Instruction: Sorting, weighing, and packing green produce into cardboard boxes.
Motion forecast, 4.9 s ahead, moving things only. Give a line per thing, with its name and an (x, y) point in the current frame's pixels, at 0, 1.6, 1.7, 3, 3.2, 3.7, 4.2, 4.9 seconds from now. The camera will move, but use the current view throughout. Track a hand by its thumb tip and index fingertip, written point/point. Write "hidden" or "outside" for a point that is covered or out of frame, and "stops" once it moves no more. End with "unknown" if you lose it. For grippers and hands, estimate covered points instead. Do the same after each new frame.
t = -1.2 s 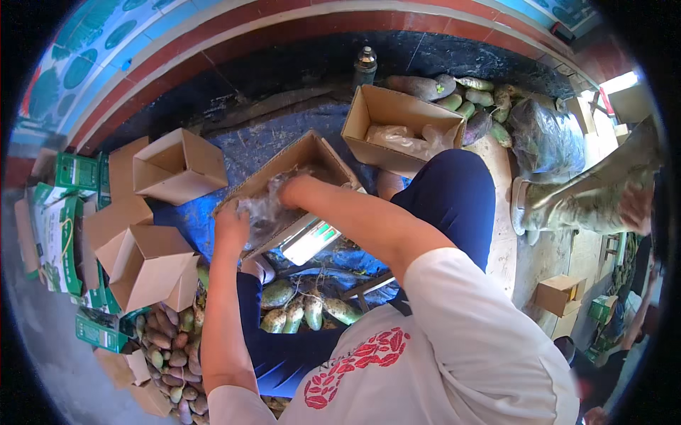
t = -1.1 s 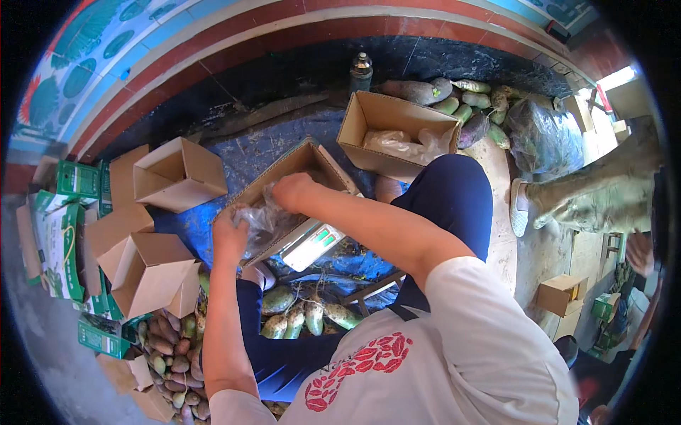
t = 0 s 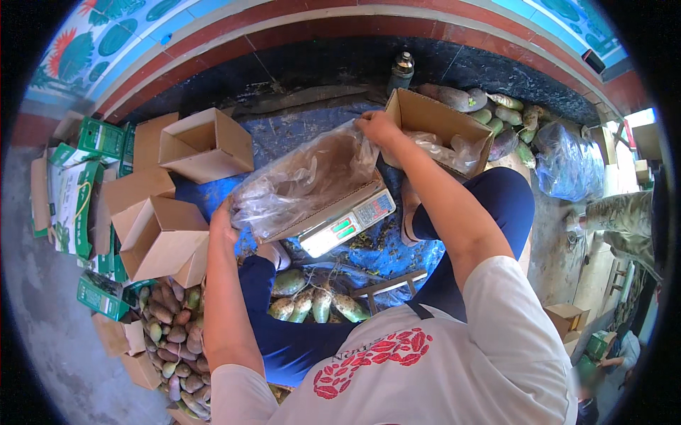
cardboard packing box: (309, 183) (321, 190) (320, 190) (322, 186) (319, 186) (323, 180) stops
clear plastic liner bag: (303, 178) (318, 183) (317, 183) (319, 183) (318, 183) (327, 176) stops
bundle of white plastic bags: (434, 149) (434, 149) (434, 149) (434, 149) (434, 149) (418, 146) (483, 90) (551, 86)
left hand: (235, 196)/(242, 195) (294, 254)/(291, 244) (296, 259)/(294, 248) (273, 196)/(260, 173) (250, 192)/(247, 187) (240, 177)/(233, 170) (404, 112)/(389, 101) (476, 122)/(463, 95)
right hand: (359, 123)/(362, 123) (381, 200)/(377, 198) (384, 202)/(379, 201) (341, 134)/(342, 127) (351, 112)/(361, 113) (433, 154)/(431, 150) (501, 129)/(490, 110) (490, 123)/(500, 108)

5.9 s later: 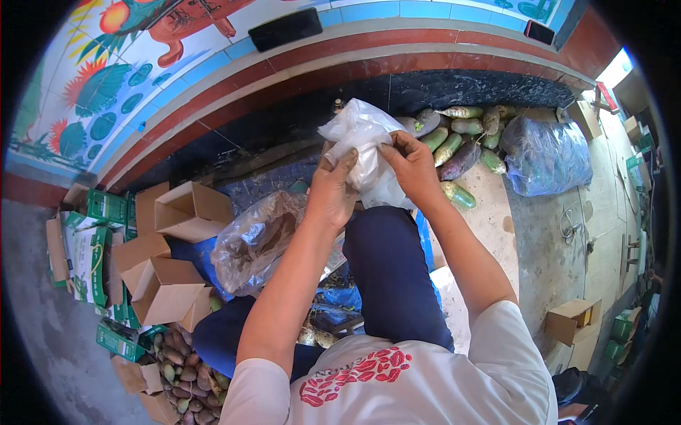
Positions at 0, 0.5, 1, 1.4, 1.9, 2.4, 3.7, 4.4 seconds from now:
bundle of white plastic bags: (364, 147) (366, 143) (363, 150) (346, 161) (323, 172) (325, 172) (336, 169) (336, 169)
single translucent plastic bag: hidden hidden hidden (434, 127) (495, 142) (587, 152) outside hidden
left hand: (358, 151)/(355, 138) (348, 150)/(352, 142) (362, 159)/(359, 147) (320, 172)/(303, 157) (367, 191)/(371, 184) (402, 195)/(394, 147) outside (243, 292)/(242, 276)
right hand: (383, 149)/(381, 150) (390, 152)/(383, 151) (392, 148)/(389, 144) (486, 131)/(475, 121) (587, 158)/(577, 150) (625, 141)/(612, 127) (305, 146)/(302, 139) (372, 165)/(374, 162)

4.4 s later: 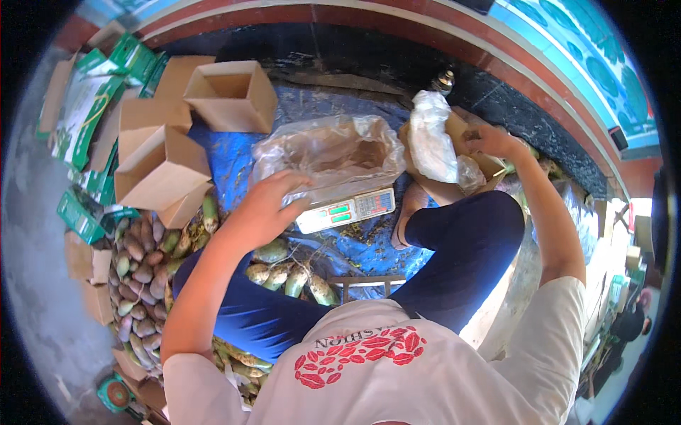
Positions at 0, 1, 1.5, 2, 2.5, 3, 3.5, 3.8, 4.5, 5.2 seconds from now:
cardboard packing box: (332, 161) (334, 171) (333, 161) (343, 174) (355, 161) (318, 165) (332, 155) stops
clear plastic liner bag: (330, 154) (340, 166) (326, 154) (320, 173) (324, 161) (300, 166) (318, 154) (328, 155) stops
left hand: (301, 203)/(306, 183) (347, 192)/(337, 169) (346, 181)/(329, 179) (313, 206)/(324, 197) (322, 204)/(329, 199) (156, 211)/(151, 198) (248, 324)/(246, 324) (258, 322)/(255, 321) (248, 323)/(241, 321) (250, 308)/(242, 302)
right hand: (465, 144)/(463, 142) (455, 160)/(453, 155) (348, 165)/(347, 165) (349, 181)/(345, 178) (369, 170)/(369, 168) (353, 190)/(340, 177) (375, 174)/(363, 169) (379, 172)/(370, 168) (361, 185)/(346, 166) (375, 215)/(365, 204)

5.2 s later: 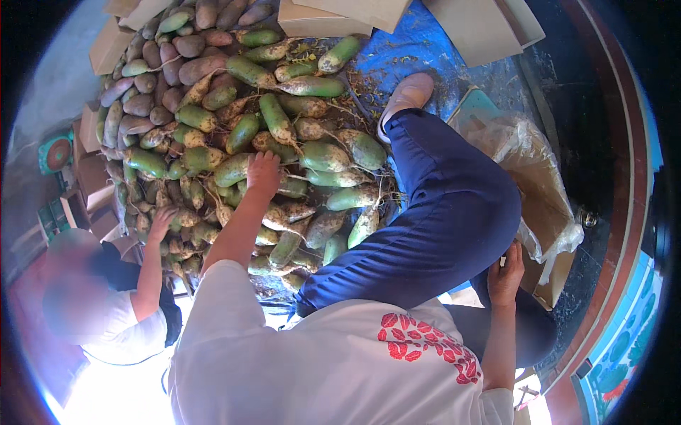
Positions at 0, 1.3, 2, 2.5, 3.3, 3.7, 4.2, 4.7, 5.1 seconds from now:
green radish with muddy end: (276, 147) (271, 145) (261, 146) (253, 145) (288, 152) (325, 117) (305, 118) (292, 119) (288, 100)
left hand: (279, 174)/(277, 160) (288, 158)/(292, 143) (263, 150)/(245, 139) (239, 160)/(221, 141) (266, 125)/(252, 112) (339, 120)/(311, 62) (230, 87)/(246, 85) (214, 96)/(219, 91) (200, 85)/(204, 75)
right hand: (501, 251)/(507, 239) (485, 257)/(489, 240) (487, 252)/(489, 239) (548, 241)/(555, 229) (324, 199)/(338, 145) (352, 161)/(376, 119) (340, 168)/(369, 106) (326, 173)/(344, 109) (324, 160)/(339, 100)

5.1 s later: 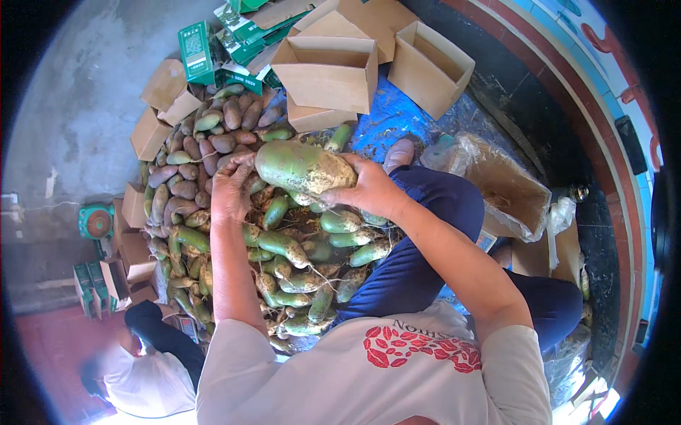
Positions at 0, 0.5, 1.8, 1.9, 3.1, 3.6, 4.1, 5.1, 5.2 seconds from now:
green radish with muddy end: (305, 169) (337, 98) (482, 193) (480, 192) hidden hidden hidden hidden hidden
plump green radish: (340, 221) (340, 221) (340, 221) (340, 221) (340, 221) (355, 236) (325, 238) (313, 190) (315, 189)
left hand: (252, 161)/(254, 156) (264, 148)/(252, 133) (326, 239)/(318, 227) (328, 239)/(320, 227) (329, 250)/(312, 231) (349, 245)/(351, 232) (328, 247)/(322, 246) (285, 204)/(283, 199) (284, 203)/(282, 199)
right hand: (330, 198)/(335, 164) (392, 161)/(395, 112) (486, 211)/(488, 208) (491, 212)/(493, 211) (476, 277)/(474, 267) (473, 288)/(475, 271) (514, 207)/(511, 201) (358, 196)/(341, 161) (359, 194)/(343, 160)

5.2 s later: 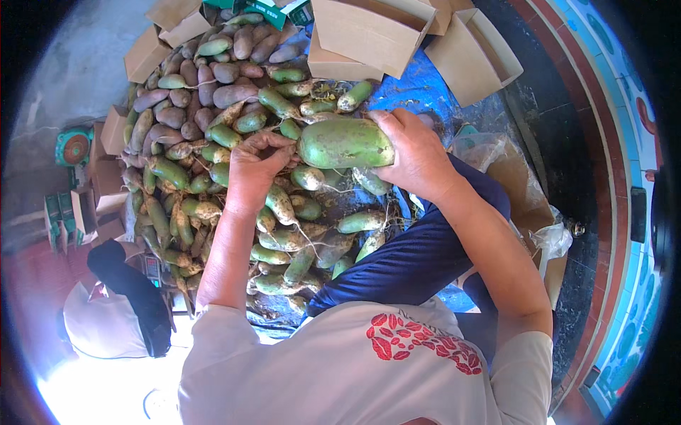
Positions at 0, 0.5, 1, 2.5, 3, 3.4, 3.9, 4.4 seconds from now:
cardboard packing box: (516, 186) (516, 186) (516, 186) (505, 196) (504, 197) (509, 195) (515, 196) (544, 217)
clear plastic liner bag: (511, 178) (511, 178) (511, 178) (486, 157) (489, 160) (494, 161) (516, 184) (546, 210)
bundle of white plastic bags: (554, 240) (554, 240) (554, 240) (554, 240) (554, 240) (554, 240) (554, 240) (565, 272)
plump green radish: (346, 143) (406, 74) (546, 204) (459, 192) (466, 189) (465, 183) (501, 197) (501, 197)
left hand: (294, 150)/(293, 144) (267, 152)/(255, 148) (423, 117)/(436, 96) (468, 201)/(474, 202) (468, 204)/(471, 205) (471, 198)/(474, 200) (478, 209)/(486, 199) (536, 222)/(543, 214)
right hand: (386, 160)/(380, 118) (429, 127)/(451, 69) (547, 236)/(566, 209) (481, 190)/(484, 183) (478, 205)/(488, 199) (470, 204)/(472, 199) (557, 250)/(574, 219) (573, 290)/(578, 273)

